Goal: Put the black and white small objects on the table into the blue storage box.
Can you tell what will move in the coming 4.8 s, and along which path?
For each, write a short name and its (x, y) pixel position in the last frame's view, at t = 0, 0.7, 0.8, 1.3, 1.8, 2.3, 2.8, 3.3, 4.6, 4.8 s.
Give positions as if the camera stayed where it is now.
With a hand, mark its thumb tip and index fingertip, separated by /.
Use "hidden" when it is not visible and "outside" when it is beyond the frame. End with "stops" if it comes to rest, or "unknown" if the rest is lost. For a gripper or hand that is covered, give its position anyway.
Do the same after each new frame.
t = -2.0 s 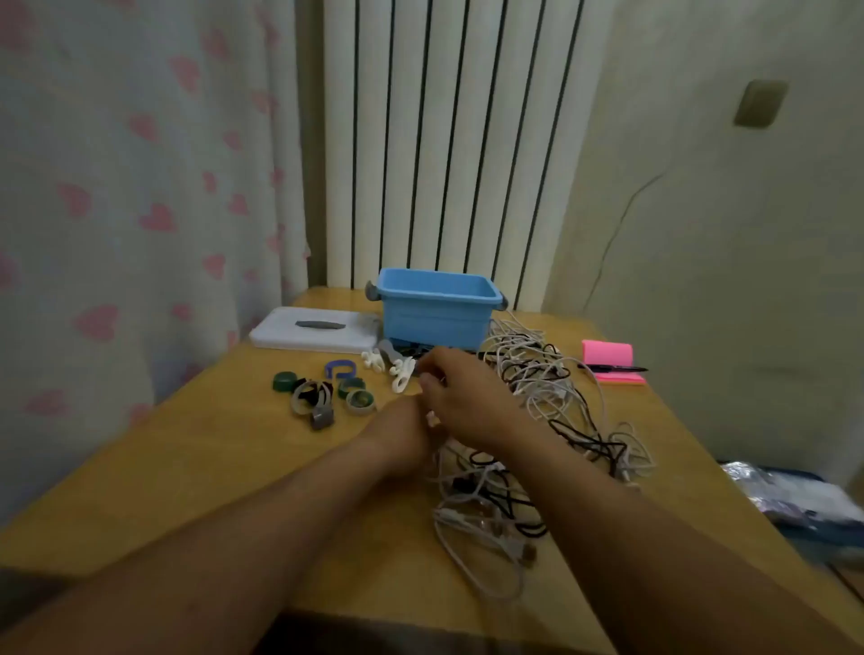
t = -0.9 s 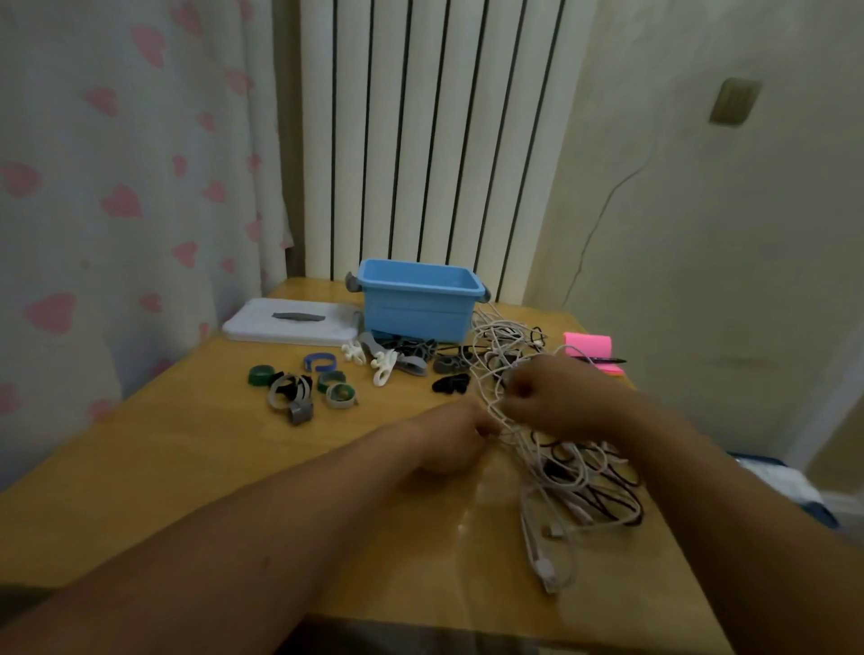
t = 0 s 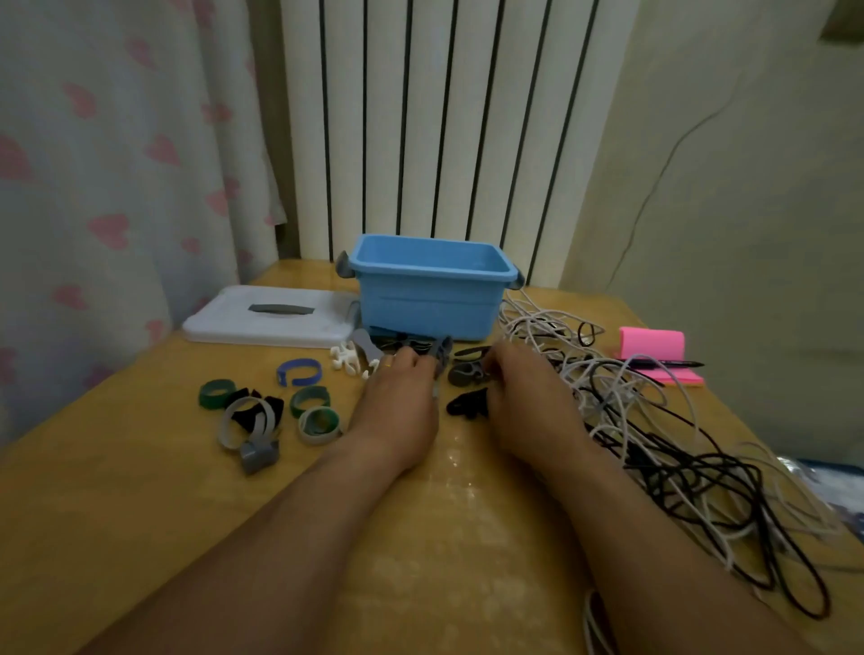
grey cable clip: (440, 354) (424, 350) (415, 341) (429, 340) (421, 340) (484, 309) (418, 260) hidden hidden hidden
black cable clip: (468, 404) (468, 404) (468, 404) (465, 402) (461, 400) (493, 348) hidden hidden hidden hidden
black cable clip: (471, 354) (473, 346) (477, 345) (477, 345) (477, 345) (477, 345) (477, 345) (469, 357) (412, 332) (446, 306)
dark grey cable clip: (466, 374) (466, 374) (466, 374) hidden hidden hidden (429, 353) (430, 356) (428, 324) (427, 319)
left hand: (431, 389)/(437, 358) (425, 374)/(420, 356) (421, 368)/(412, 333) (436, 357)/(425, 349) (436, 350)/(436, 363) (451, 347)/(439, 319) (428, 361)/(420, 344) (402, 358)/(394, 333) (360, 335)/(354, 310) (359, 336)/(353, 310)
right hand: (498, 380)/(485, 363) (469, 393)/(469, 349) (492, 386)/(471, 342) (445, 379)/(457, 375) (464, 419)/(473, 398) (482, 308)/(480, 311) (429, 249)/(449, 221) (467, 355)/(472, 344) (413, 353)/(420, 336) (421, 329)/(429, 321)

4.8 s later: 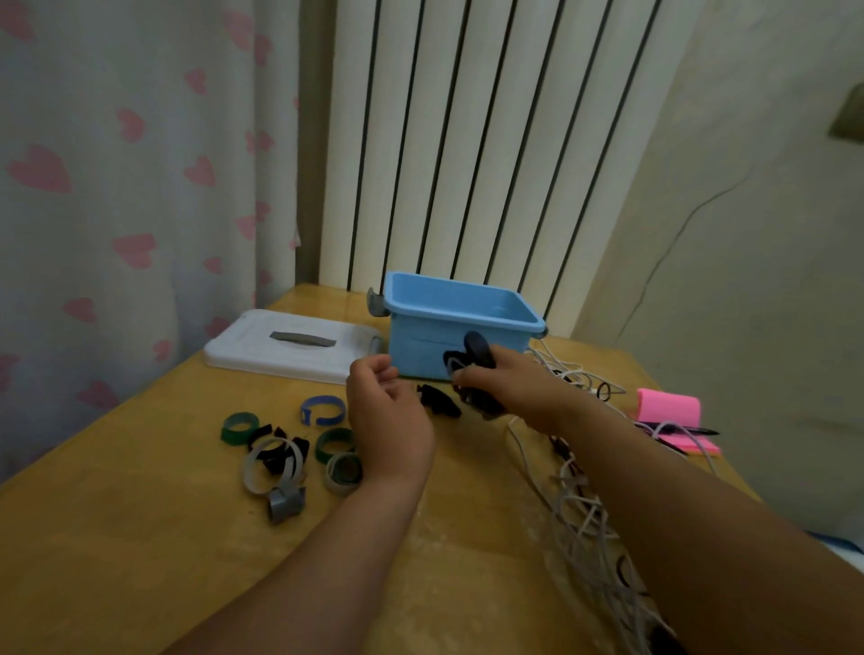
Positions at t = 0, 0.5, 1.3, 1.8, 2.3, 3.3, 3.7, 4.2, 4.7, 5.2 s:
blue storage box: (456, 324) (456, 324) (456, 324) (456, 324) (456, 324) (456, 324) (456, 324) (456, 324) (453, 349) (463, 355)
white cable clip: (401, 431) (401, 431) (401, 431) (401, 431) (443, 444) (497, 374) (494, 314) hidden hidden hidden
white cable clip: (372, 398) (372, 398) (372, 398) (372, 398) (391, 388) (428, 368) (482, 309) hidden hidden hidden
grey cable clip: (390, 387) (390, 387) (390, 387) (398, 386) (434, 395) (512, 413) hidden hidden hidden hidden
black cable clip: (478, 357) (465, 270) hidden hidden hidden hidden hidden hidden hidden hidden
black cable clip: (439, 401) (439, 401) (440, 381) (428, 407) (453, 411) (508, 419) hidden hidden hidden hidden
dark grey cable clip: (460, 369) (468, 302) hidden hidden hidden hidden hidden hidden hidden hidden
left hand: (391, 380)/(388, 353) (382, 373)/(378, 351) (323, 373)/(321, 349) (318, 372)/(315, 349) (406, 360)/(413, 353) (418, 386)/(432, 400) (456, 389)/(462, 388) (437, 393)/(440, 383) (446, 397)/(443, 390) (503, 413)/(500, 423)
right hand: (452, 378)/(458, 368) (462, 287)/(471, 273) (432, 392)/(429, 370) (381, 384)/(404, 392) (404, 405)/(420, 408) (488, 387)/(484, 399) (466, 327)/(484, 321) (452, 295)/(476, 268) (459, 330)/(453, 322) (569, 370)/(569, 358)

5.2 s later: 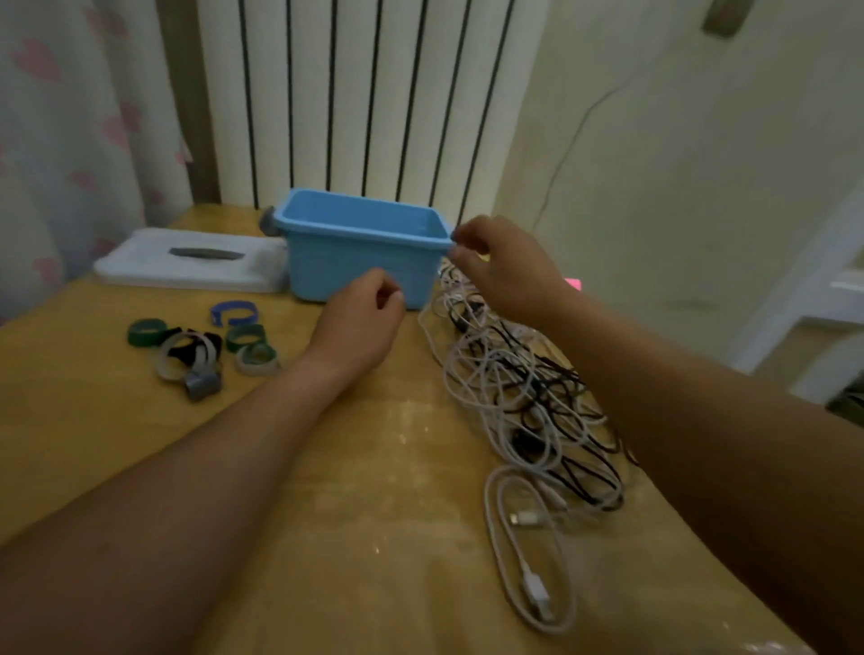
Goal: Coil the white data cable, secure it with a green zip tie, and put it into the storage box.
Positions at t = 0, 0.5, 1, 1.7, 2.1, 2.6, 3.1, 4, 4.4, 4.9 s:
white data cable: (527, 554) (507, 517) (446, 354) (319, 308) (304, 313) (390, 323) (375, 287) (407, 331) (341, 275) (393, 304)
left hand: (398, 292)/(397, 302) (533, 494)/(478, 491) (493, 329)/(512, 315) (320, 275)/(343, 287) (315, 266)/(330, 290) (414, 325)/(417, 343) (380, 273)/(391, 317) (439, 344)/(432, 360) (362, 271)/(368, 304) (433, 309)/(431, 333)
right hand: (451, 248)/(453, 240) (538, 444)/(568, 487) (474, 283)/(475, 300) (341, 341)/(350, 361) (408, 340)/(423, 348) (412, 317)/(413, 337) (413, 324)/(410, 340) (432, 328)/(430, 328) (438, 362)/(426, 354) (407, 348)/(395, 346)

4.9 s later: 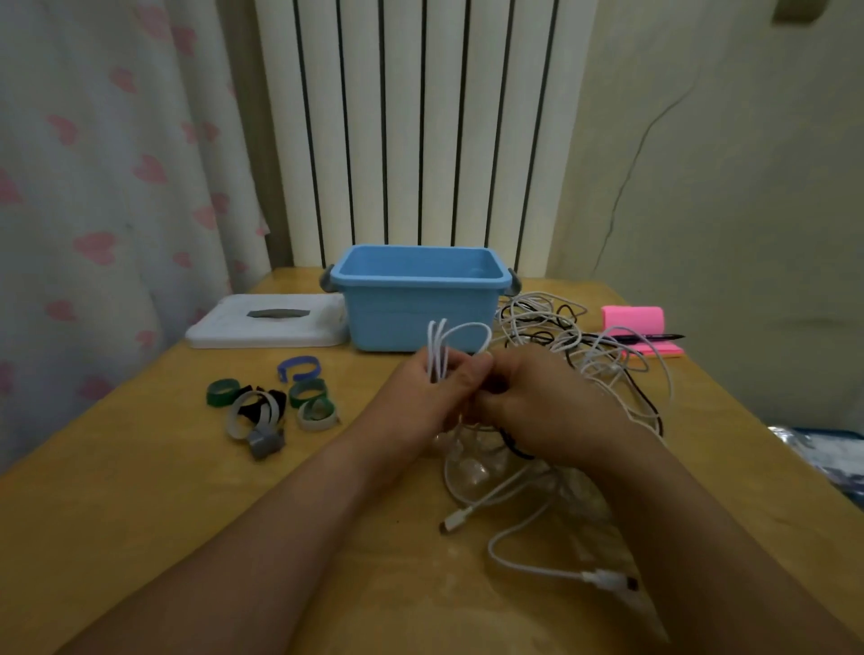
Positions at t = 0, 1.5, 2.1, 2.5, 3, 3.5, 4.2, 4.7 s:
tangle of black and white cables: (594, 367) (581, 395) (615, 404) stops
white data cable: (447, 351) (379, 328) (334, 302) (438, 353) (371, 331) (407, 339) (319, 298) (439, 357)
left hand: (488, 355)/(488, 380) (414, 319)/(402, 359) (367, 287)/(363, 324) (476, 362)/(469, 393) (423, 344)/(382, 361) (450, 320)/(452, 365) (333, 264)/(359, 301) (465, 355)/(469, 377)
right hand: (463, 399)/(450, 397) (552, 478)/(528, 441) (473, 391)/(460, 387) (465, 371)/(480, 361) (474, 366)/(469, 371) (449, 358)/(459, 360) (453, 397)/(446, 399) (459, 371)/(470, 361)

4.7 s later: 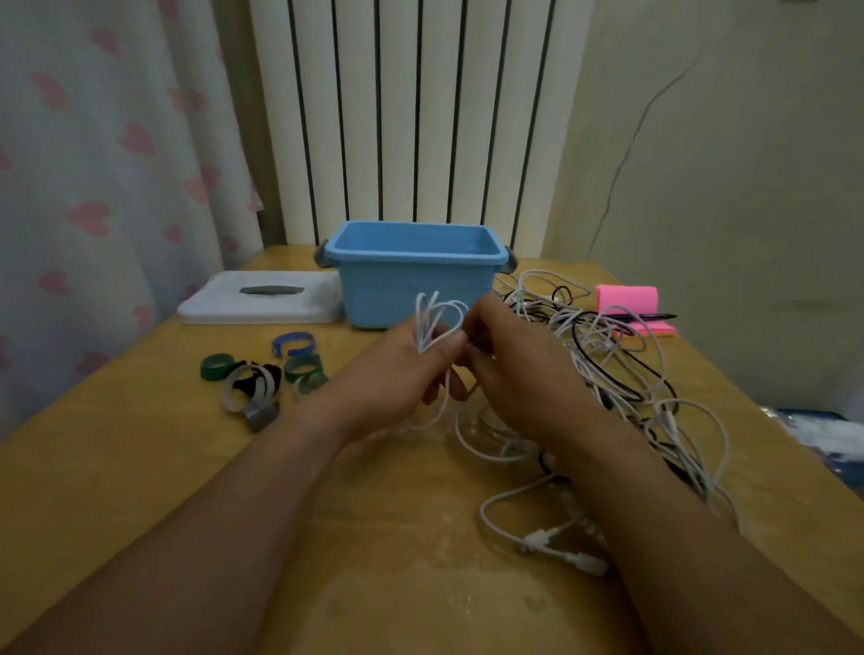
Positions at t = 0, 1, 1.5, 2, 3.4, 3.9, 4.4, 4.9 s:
white data cable: (436, 331) (350, 292) (402, 316) (375, 291) (369, 300) (401, 320) (392, 318) (318, 283)
left hand: (461, 329)/(465, 351) (390, 279)/(392, 320) (431, 314)/(455, 326) (403, 292)/(414, 309) (402, 279)/(429, 305) (430, 308)/(442, 313) (420, 307)/(437, 318) (350, 265)/(367, 273)
right hand: (456, 345)/(467, 336) (482, 318)/(479, 322) (441, 347)/(437, 333) (494, 348)/(495, 345) (466, 347)/(466, 307) (463, 324)/(451, 306) (432, 363)/(428, 364) (478, 357)/(482, 369)

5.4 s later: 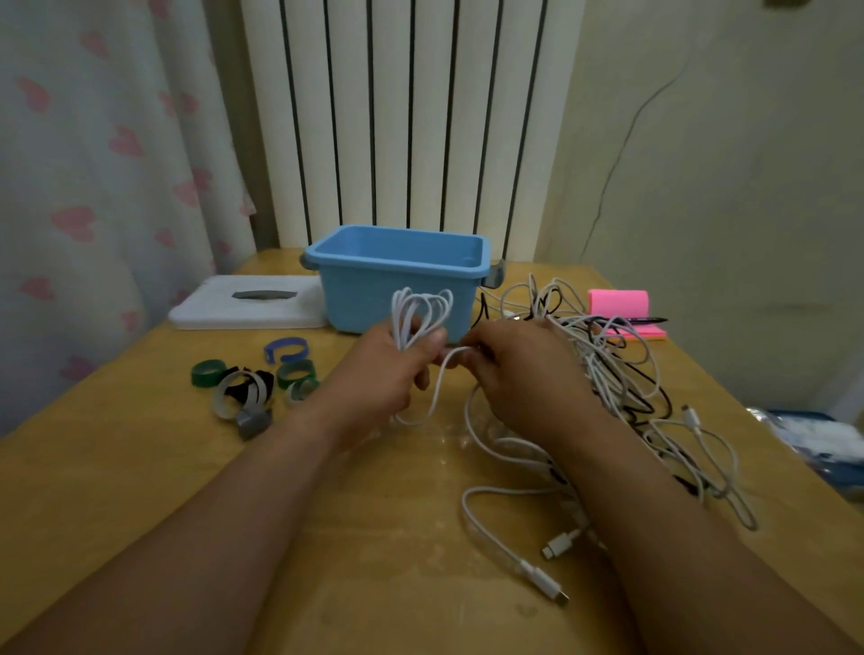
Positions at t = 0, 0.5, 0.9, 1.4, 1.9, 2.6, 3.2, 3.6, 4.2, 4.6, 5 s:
white data cable: (416, 330) (425, 345) (403, 328) (401, 328) (442, 334) (460, 310) (64, 294) (59, 284) (403, 312) (408, 323) (401, 315)
green strap tie: (208, 373) (208, 373) (208, 373) (208, 373) (208, 373) (208, 373) (195, 330) (185, 299) (433, 339) (440, 350) (466, 342)
left hand: (438, 327)/(446, 345) (432, 367)/(445, 378) (430, 343)/(428, 350) (443, 304)/(449, 340) (461, 357)/(475, 361) (450, 352)/(446, 360) (96, 271)/(114, 294) (107, 272)/(121, 295) (419, 326)/(420, 347) (422, 341)/(420, 348) (419, 326)/(422, 338)
right hand: (458, 346)/(460, 353) (457, 367)/(447, 347) (483, 326)/(488, 344) (436, 347)/(437, 354) (410, 344)/(432, 297) (426, 308)/(441, 300) (213, 338)/(214, 341) (197, 309)/(210, 320) (439, 316)/(427, 340) (441, 331)/(435, 336) (476, 292)/(468, 301)

